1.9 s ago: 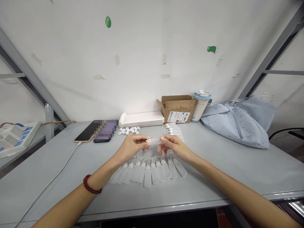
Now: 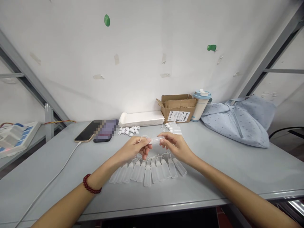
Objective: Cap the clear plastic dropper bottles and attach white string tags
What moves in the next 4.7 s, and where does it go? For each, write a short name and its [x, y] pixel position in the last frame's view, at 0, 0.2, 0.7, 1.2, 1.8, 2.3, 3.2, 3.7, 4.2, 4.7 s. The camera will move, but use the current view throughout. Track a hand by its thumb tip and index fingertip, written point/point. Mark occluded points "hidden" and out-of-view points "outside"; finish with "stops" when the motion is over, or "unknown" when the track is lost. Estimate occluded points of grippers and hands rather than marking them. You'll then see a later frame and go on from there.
clear plastic dropper bottle: [156, 141] [156, 141] [157, 142] [156, 141] [157, 144] [157, 144] [175, 125] stops
small white bottle cap: [151, 141] [152, 143] [152, 143] [151, 142] [153, 145] [153, 143] [168, 125] [168, 125] [168, 125] hidden
left hand: [152, 139]/[151, 150] [154, 142]/[149, 154] [153, 145]/[152, 148] [153, 140]/[151, 151] [152, 147]/[151, 151] [152, 146]/[152, 147] [129, 135]/[134, 135] [129, 136]/[132, 136] [129, 135]/[130, 135] [137, 136]/[140, 133]
right hand: [161, 139]/[158, 139] [162, 138]/[160, 143] [161, 136]/[163, 145] [161, 142]/[157, 141] [161, 140]/[164, 147] [160, 138]/[170, 149] [179, 122]/[182, 132] [177, 125]/[177, 127] [175, 130]/[179, 135] [178, 167]/[192, 167]

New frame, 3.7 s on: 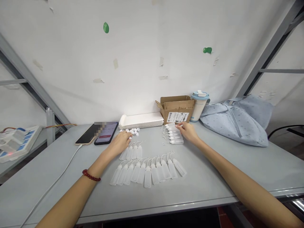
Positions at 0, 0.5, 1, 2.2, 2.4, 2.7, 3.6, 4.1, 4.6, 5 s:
clear plastic dropper bottle: [180, 168] [180, 168] [181, 166] [159, 147] [159, 147] [159, 148] [160, 143] [159, 147] stops
small white bottle cap: hidden hidden [138, 135] [152, 146] [152, 146] [152, 146] [153, 142] [153, 146] stops
left hand: [129, 138]/[132, 138] [129, 137]/[130, 137] [137, 137]/[139, 134] [154, 148]/[157, 147] [154, 148]/[158, 148] [153, 148]/[157, 146] [150, 139]/[146, 148] [154, 145]/[151, 154] [155, 147]/[155, 148] [155, 143]/[155, 156]
right hand: [176, 126]/[177, 127] [174, 131]/[178, 136] [178, 167]/[192, 167] [158, 149]/[158, 145] [158, 150]/[158, 146] [158, 150]/[157, 146] [160, 147]/[159, 143] stops

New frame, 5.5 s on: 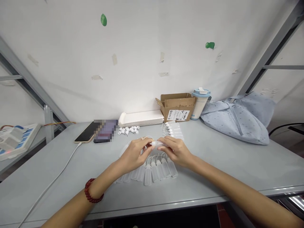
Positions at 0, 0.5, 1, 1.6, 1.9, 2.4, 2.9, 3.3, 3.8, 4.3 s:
clear plastic dropper bottle: [159, 144] [159, 146] [160, 147] [160, 147] [163, 138] [174, 126] stops
small white bottle cap: [153, 143] [154, 145] [154, 146] [154, 146] [158, 137] [169, 125] [168, 125] [168, 124] [167, 124] hidden
left hand: [154, 147]/[156, 147] [155, 143]/[150, 157] [156, 148]/[155, 154] [155, 147]/[154, 155] [151, 139]/[149, 147] [131, 131]/[134, 130] [139, 134]/[140, 131] [140, 134]/[141, 133] [135, 135]/[139, 136] [137, 133]/[139, 133]
right hand: [159, 147]/[157, 144] [159, 149]/[157, 144] [160, 149]/[156, 148] [158, 144]/[158, 152] [162, 136]/[160, 141] [175, 126]/[174, 127] [175, 129]/[175, 127] [175, 129]/[177, 126] [178, 126]/[178, 125] [169, 157]/[177, 161]

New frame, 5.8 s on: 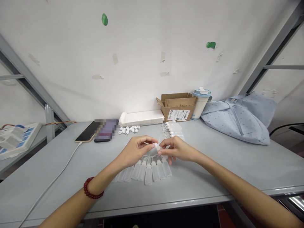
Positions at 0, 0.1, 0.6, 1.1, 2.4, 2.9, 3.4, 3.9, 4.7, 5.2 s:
clear plastic dropper bottle: [160, 150] [160, 150] [159, 146] [160, 145] [161, 145] [162, 146] [162, 146] [162, 146] [159, 142] [158, 142]
left hand: [156, 145]/[158, 144] [156, 145]/[159, 145] [155, 143]/[157, 142] [155, 143]/[156, 142] [157, 146]/[157, 146] [157, 147]/[158, 148] [157, 144]/[154, 154] [156, 148]/[158, 149] [155, 141]/[151, 152] [153, 145]/[154, 145]
right hand: [158, 154]/[161, 154] [159, 153]/[161, 154] [159, 150]/[157, 148] [160, 146]/[157, 149] [161, 139]/[160, 143] [162, 138]/[160, 143] [162, 138]/[161, 142] [161, 138]/[160, 143] [161, 142]/[157, 140] [161, 140]/[163, 147]

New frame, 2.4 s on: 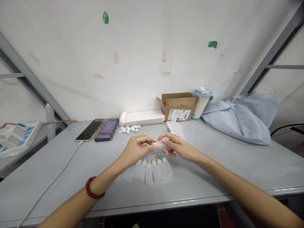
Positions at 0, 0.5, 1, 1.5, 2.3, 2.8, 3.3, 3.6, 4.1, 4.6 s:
left hand: [158, 146]/[157, 146] [157, 147]/[158, 148] [157, 143]/[154, 154] [157, 148]/[158, 148] [156, 140]/[152, 151] [154, 145]/[155, 144] [155, 139]/[151, 152] [156, 142]/[149, 155] [155, 147]/[154, 150] [155, 145]/[154, 145]
right hand: [162, 139]/[160, 143] [163, 138]/[161, 142] [163, 138]/[161, 142] [162, 138]/[161, 143] [162, 142]/[158, 140] [162, 140]/[164, 147] [162, 145]/[158, 140] [163, 145]/[158, 142] [162, 141]/[160, 147] [162, 139]/[160, 144]

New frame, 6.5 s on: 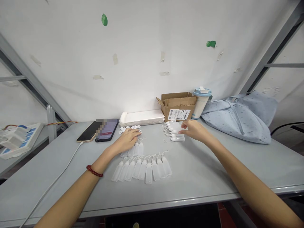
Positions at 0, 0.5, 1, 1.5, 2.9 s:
clear plastic dropper bottle: [167, 167] [167, 167] [167, 168] [170, 163] [159, 148]
left hand: [136, 136]/[142, 134] [138, 137]/[144, 134] [140, 136]/[145, 131] [138, 135]/[142, 136] [156, 148]/[158, 148]
right hand: [180, 131]/[183, 130] [168, 152]/[175, 156] [167, 164]/[180, 170] [168, 162]/[180, 165] [159, 151]/[154, 142]

